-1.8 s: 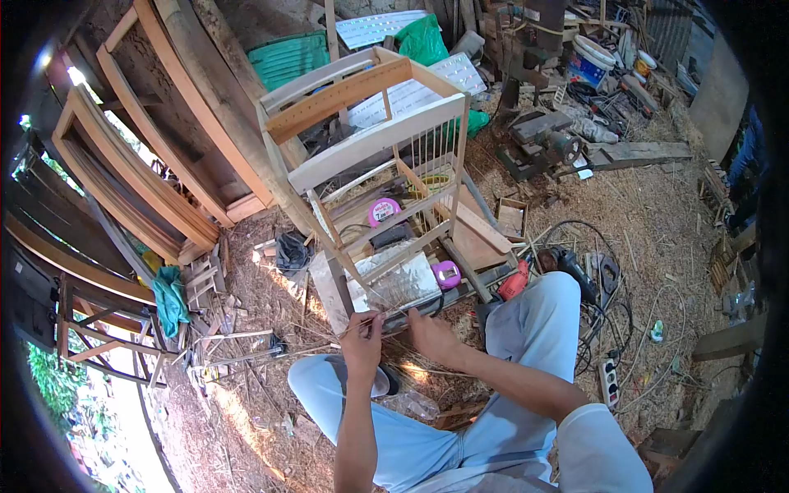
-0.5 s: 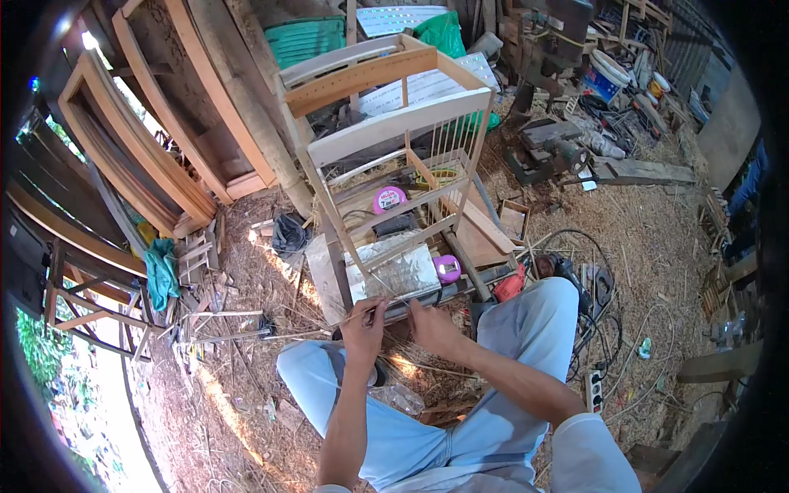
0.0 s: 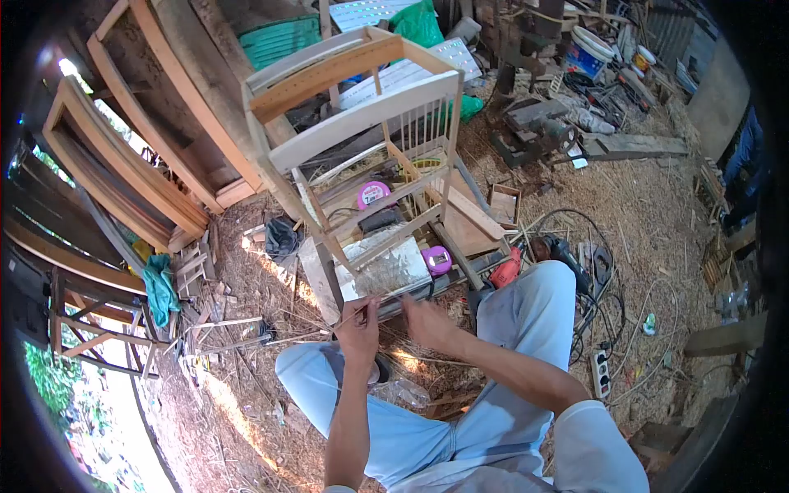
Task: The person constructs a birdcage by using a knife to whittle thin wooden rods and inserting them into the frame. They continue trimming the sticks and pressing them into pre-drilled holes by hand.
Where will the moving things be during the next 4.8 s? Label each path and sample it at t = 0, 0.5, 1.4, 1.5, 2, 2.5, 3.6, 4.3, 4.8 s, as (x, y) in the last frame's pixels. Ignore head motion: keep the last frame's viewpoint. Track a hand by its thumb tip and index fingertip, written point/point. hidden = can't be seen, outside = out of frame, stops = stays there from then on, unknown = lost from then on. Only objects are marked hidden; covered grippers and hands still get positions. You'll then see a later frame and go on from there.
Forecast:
knife with black handle: (397, 295) (392, 299) (395, 297) (393, 298) (401, 295) (391, 298) (415, 277) (417, 267) (437, 246)
thin wooden rod: (380, 301) (382, 299) (380, 298) (382, 299) (382, 299) (381, 298) (381, 300) (383, 300) (401, 322)
left hand: (373, 300)/(368, 301) (372, 300)/(367, 301) (368, 301)/(365, 301) (370, 300)/(367, 300) (374, 302)/(368, 302) (372, 298)/(367, 299) (373, 299)/(366, 300) (378, 300)/(374, 296) (387, 353)/(384, 337)
right hand: (408, 310)/(413, 305) (409, 310)/(412, 304) (411, 313)/(410, 302) (411, 312)/(409, 302) (412, 312)/(411, 304) (409, 308)/(412, 302) (408, 284)/(406, 286) (400, 287)/(396, 291) (422, 273)/(417, 276)

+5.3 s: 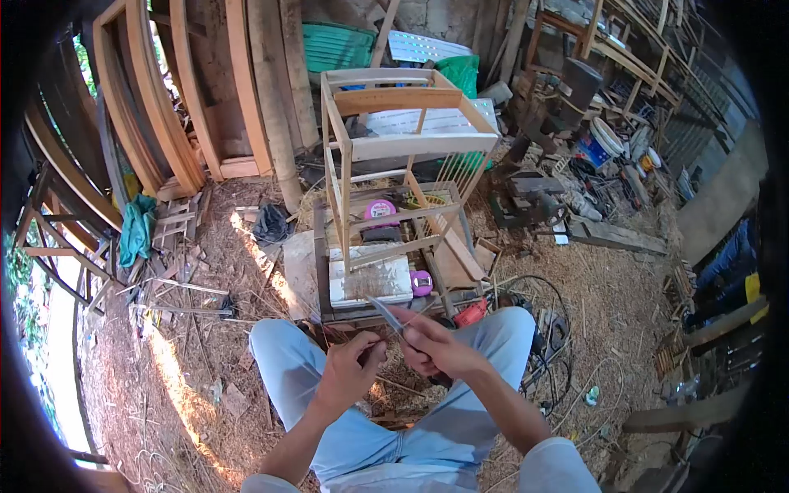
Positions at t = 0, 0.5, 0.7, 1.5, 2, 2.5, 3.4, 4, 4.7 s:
knife with black handle: (402, 330) (494, 266) (415, 337) (485, 318) (499, 274) (456, 317) (437, 333) (430, 327) (466, 307)
thin wooden rod: (392, 338) (370, 327) (382, 323) (383, 323) (376, 329) (396, 332) (390, 321) (398, 330) (396, 322)
left hand: (384, 345)/(381, 339) (340, 358)/(339, 350) (367, 335)/(363, 331) (347, 354)/(346, 345) (345, 356)/(346, 348) (356, 358)/(365, 348) (361, 341)/(363, 331) (370, 349)/(380, 340) (355, 350)/(363, 340)
right hand: (412, 324)/(393, 327) (484, 262)/(469, 269) (403, 316)/(386, 313) (469, 300)/(452, 292) (498, 259)/(483, 265) (449, 287)/(433, 297) (425, 310)/(408, 304) (421, 309)/(401, 318) (465, 274)/(446, 281)

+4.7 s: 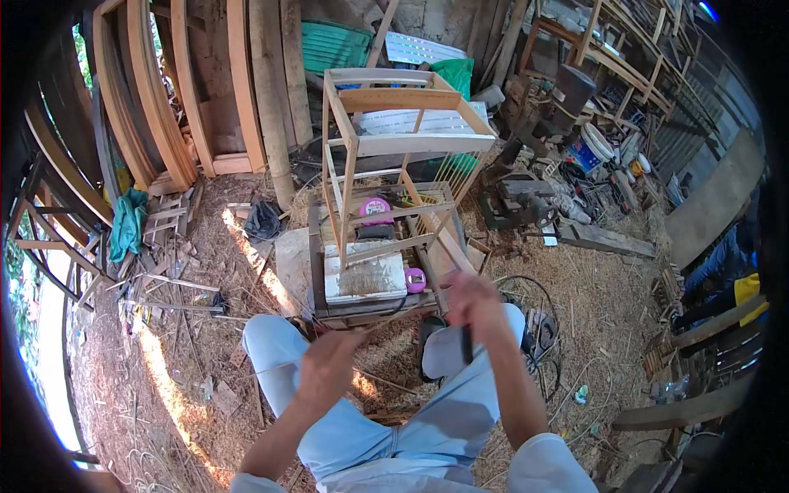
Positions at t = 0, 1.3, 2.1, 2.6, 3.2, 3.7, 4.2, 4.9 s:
knife with black handle: (461, 302) (439, 323) (451, 310) (506, 276) (493, 277) (436, 316) (416, 332) (429, 323)
thin wooden rod: (394, 316) (393, 335) (371, 318) (346, 315) (344, 310) (386, 323) (382, 321) (372, 320)
left hand: (354, 343)/(362, 333) (367, 348)/(368, 346) (343, 334)/(345, 333) (311, 339)/(313, 334) (317, 332)/(319, 329) (353, 342)/(358, 335) (354, 338)/(360, 329) (329, 339)/(340, 324)
right hand: (460, 270)/(442, 276) (426, 300)/(415, 313) (446, 286)/(432, 298) (496, 256)/(480, 264) (491, 257)/(476, 258) (422, 291)/(408, 304) (404, 302)/(384, 307) (417, 298)/(405, 308)

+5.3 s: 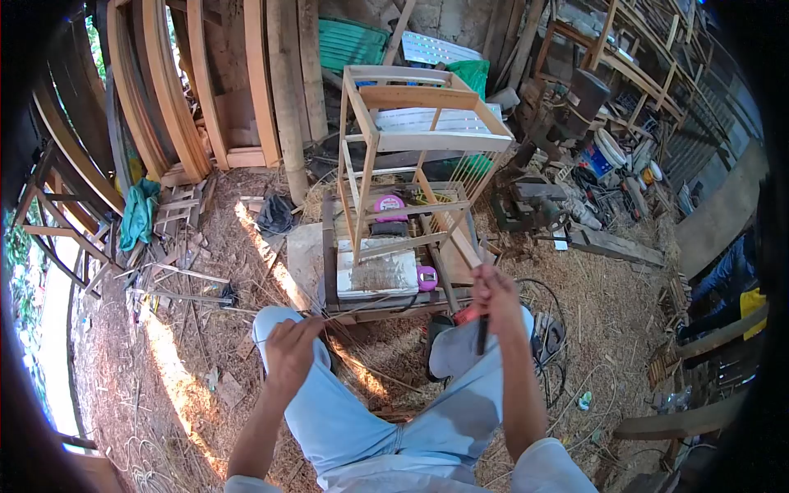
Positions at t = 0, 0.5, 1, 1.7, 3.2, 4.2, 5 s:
knife with black handle: (482, 293) (488, 294) (451, 241) (487, 260) (400, 327) (479, 310) (480, 314)
thin wooden rod: (357, 311) (324, 313) (374, 259) (402, 291) (401, 333) (407, 330) (410, 331)
left hand: (316, 335)/(324, 320) (284, 318)/(294, 307) (323, 281)/(340, 267) (350, 294)/(359, 284) (379, 349)/(385, 341) (367, 354)/(371, 346) (364, 357)/(367, 350)
right hand: (475, 267)/(458, 273) (479, 271)/(467, 282) (444, 252)/(450, 241) (492, 251)/(479, 249) (401, 324)/(395, 330) (463, 282)/(445, 290) (471, 279)/(457, 282)

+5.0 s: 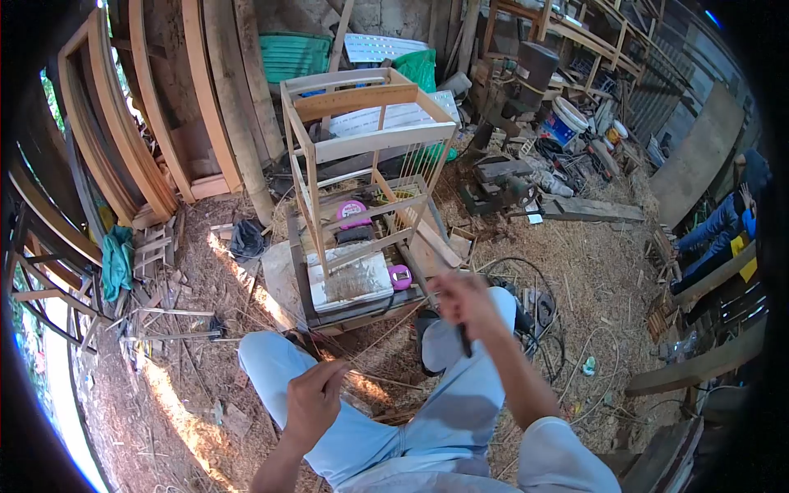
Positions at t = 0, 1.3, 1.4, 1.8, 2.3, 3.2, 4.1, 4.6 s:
knife with black handle: (454, 306) (421, 326) (437, 299) (395, 325) (424, 326) (430, 312) (374, 294) (407, 270)
thin wooden rod: (385, 335) (382, 333) (387, 331) (380, 336) (388, 337) (382, 339) (311, 288) (314, 301)
left hand: (345, 368)/(346, 361) (358, 348)/(361, 346) (348, 360)/(351, 360) (360, 344)/(364, 343) (367, 356)/(370, 359) (347, 361)/(350, 355) (311, 290)/(313, 286) (269, 294)/(265, 283)
right hand: (438, 273)/(425, 278) (401, 301)/(386, 315) (429, 281)/(414, 294) (386, 318)/(371, 328) (416, 296)/(396, 306) (419, 299)/(407, 311) (361, 306)/(360, 297) (408, 280)/(404, 275)

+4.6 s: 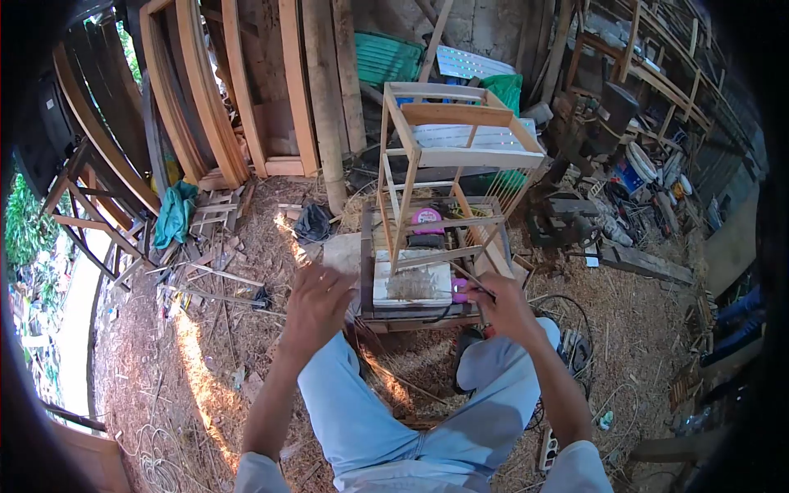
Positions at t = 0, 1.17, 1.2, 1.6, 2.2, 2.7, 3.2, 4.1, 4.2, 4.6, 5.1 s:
knife with black handle: (476, 282) (483, 317) (472, 326) (485, 330) (479, 304) (446, 318) (482, 306) (452, 329) (452, 327) (487, 293) (514, 278)
thin wooden rod: (388, 291) (439, 323) (442, 324) (444, 330) (408, 314) (413, 315) (439, 321) (444, 319) (446, 316) (449, 319) (430, 306)
left hand: (346, 276)/(346, 264) (418, 341)/(419, 340) (418, 340)/(419, 337) (424, 342)/(423, 344) (411, 325)/(416, 322) (412, 320)/(418, 319) (424, 345)/(431, 348) (424, 335)/(436, 312) (424, 336)/(437, 314) (423, 347)/(438, 321) (404, 344)/(414, 321)
right hand: (475, 292)/(472, 287) (473, 306)/(454, 308) (467, 310)/(448, 312) (468, 315)/(450, 323) (476, 286)/(458, 280) (441, 320)/(437, 302) (476, 304)/(472, 287) (453, 333)/(460, 322) (454, 333)/(460, 321) (490, 298)/(496, 292) (505, 282)/(509, 280)

